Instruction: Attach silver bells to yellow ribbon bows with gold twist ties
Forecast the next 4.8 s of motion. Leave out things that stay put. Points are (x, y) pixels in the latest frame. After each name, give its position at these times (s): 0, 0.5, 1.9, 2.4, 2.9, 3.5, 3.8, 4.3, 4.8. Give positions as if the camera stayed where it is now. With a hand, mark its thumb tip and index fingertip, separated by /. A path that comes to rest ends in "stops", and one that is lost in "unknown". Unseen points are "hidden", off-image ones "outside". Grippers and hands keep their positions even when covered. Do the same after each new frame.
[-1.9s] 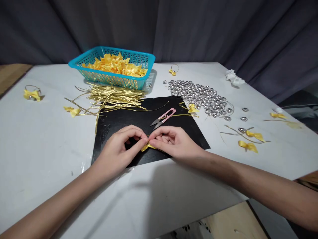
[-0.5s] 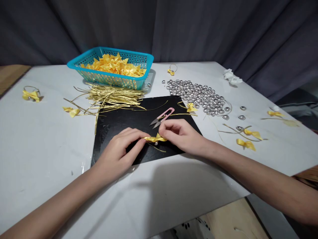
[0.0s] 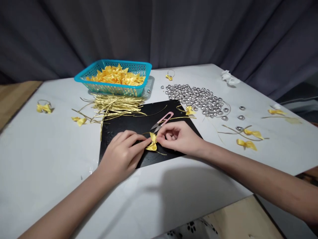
yellow ribbon bow with silver bell and gold twist tie: (153, 142) (153, 138) (158, 148) (156, 148) (158, 153) (157, 149) (157, 148) (156, 148) (157, 152)
left hand: (143, 147)/(154, 140) (144, 149)/(152, 143) (156, 145)/(151, 142) (155, 145)/(151, 142) (158, 150)/(159, 151) (157, 147)/(156, 146) (156, 144)/(156, 144) (155, 144)/(155, 144) (157, 146)/(148, 139)
right hand: (157, 141)/(159, 141) (157, 132)/(159, 134) (157, 134)/(160, 137) (156, 143)/(157, 142) (158, 145)/(157, 146) (157, 139)/(158, 143) (156, 138)/(157, 142) (156, 138)/(158, 142) (157, 144)/(148, 142)

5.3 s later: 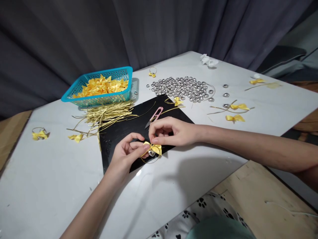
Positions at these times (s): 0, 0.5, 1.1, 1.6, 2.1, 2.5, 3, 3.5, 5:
yellow ribbon bow with silver bell and gold twist tie: (153, 149) (154, 151) (157, 150) (154, 158) (153, 147) (151, 146) (150, 144) (151, 146) (154, 153)
left hand: (152, 144)/(144, 140) (153, 145)/(143, 143) (154, 148)/(155, 148) (154, 148)/(154, 152) (151, 145)/(151, 145) (149, 142)/(150, 143) (149, 141)/(148, 140) (149, 142)/(149, 143) (153, 147)/(155, 148)
right hand: (151, 142)/(153, 143) (152, 146)/(150, 145) (152, 143)/(152, 143) (153, 144)/(149, 143) (151, 140)/(151, 141) (149, 137)/(149, 139) (149, 136)/(150, 139) (153, 136)/(149, 139) (153, 148)/(151, 146)

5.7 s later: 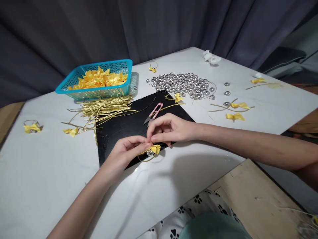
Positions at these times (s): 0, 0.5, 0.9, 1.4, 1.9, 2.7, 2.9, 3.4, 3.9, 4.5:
yellow ribbon bow with silver bell and gold twist tie: (153, 150) (151, 147) (149, 145) (154, 148) (153, 148) (148, 139) (148, 141) (152, 146) (151, 145) (150, 141)
left hand: (152, 144)/(153, 146) (151, 142)/(152, 142) (150, 139)/(149, 141) (155, 141)/(153, 146) (152, 142)/(151, 146) (147, 137)/(145, 136) (147, 137)/(146, 137) (149, 141)/(150, 140) (150, 141)/(151, 142) (149, 145)/(150, 139)
right hand: (151, 142)/(148, 142) (150, 141)/(148, 139) (151, 137)/(150, 140) (151, 133)/(158, 139) (152, 138)/(153, 142) (155, 133)/(154, 138) (155, 132)/(155, 137) (154, 133)/(152, 135) (152, 135)/(152, 140) (150, 134)/(151, 137)

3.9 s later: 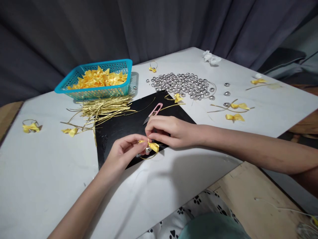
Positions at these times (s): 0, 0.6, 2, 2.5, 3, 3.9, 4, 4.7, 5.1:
yellow ribbon bow with silver bell and gold twist tie: (151, 146) (150, 142) (146, 141) (147, 158) (146, 167) (148, 190) (147, 189) (145, 192) (145, 191)
left hand: (149, 142)/(150, 142) (149, 145)/(149, 140) (145, 144)/(146, 140) (147, 158)/(149, 153) (144, 166)/(149, 161) (144, 187)/(150, 177) (142, 185)/(147, 177) (142, 187)/(148, 182) (142, 186)/(148, 181)
right hand: (151, 136)/(152, 140) (149, 134)/(150, 137) (154, 136)/(148, 139) (153, 154)/(155, 156) (151, 150)/(144, 146) (155, 176)/(148, 177) (154, 179)/(148, 177) (151, 184)/(145, 184) (150, 187)/(146, 183)

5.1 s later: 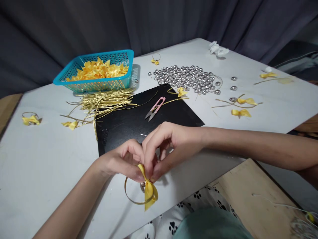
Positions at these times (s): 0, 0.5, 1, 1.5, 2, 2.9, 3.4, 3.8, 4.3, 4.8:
yellow ribbon bow with silver bell and gold twist tie: (148, 185) (151, 167) (151, 154) (152, 145) (152, 147) (153, 142) (151, 140) stops
left hand: (145, 179)/(150, 175) (147, 164)/(149, 159) (150, 153)/(151, 149) (151, 133)/(150, 144) (152, 141)/(153, 142) (152, 134)/(153, 142) (157, 140)/(152, 132) (158, 141)/(153, 135) (155, 142)/(153, 136) (154, 140)/(151, 135)
right hand: (153, 181)/(148, 177) (151, 163)/(151, 162) (149, 151)/(152, 142) (153, 143)/(154, 141) (151, 142)/(153, 142) (154, 136)/(152, 139) (153, 135)/(153, 133) (150, 130)/(154, 135) (151, 129)/(153, 133) (154, 130)/(147, 130)

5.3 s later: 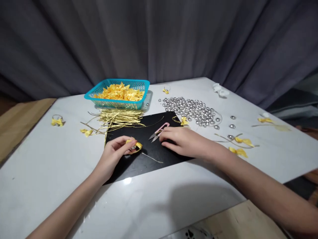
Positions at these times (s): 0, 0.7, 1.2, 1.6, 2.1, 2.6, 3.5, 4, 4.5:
yellow ribbon bow with silver bell and gold twist tie: (135, 145) (130, 146) (133, 146) (144, 158) (142, 159) (142, 161) (148, 159) (146, 156) (145, 157)
left hand: (137, 141)/(135, 142) (131, 141)/(130, 143) (133, 141)/(132, 142) (145, 154)/(145, 155) (147, 156)/(147, 156) (146, 158)/(147, 160) (152, 158)/(149, 156) (149, 157)/(145, 146) (148, 159)/(145, 148)
right hand: (164, 143)/(162, 145) (154, 159)/(144, 162) (138, 196)/(134, 185) (152, 152)/(141, 148) (148, 159)/(142, 156) (148, 162)/(142, 158) (152, 149)/(153, 156) (152, 149)/(154, 154) (149, 152)/(150, 148)

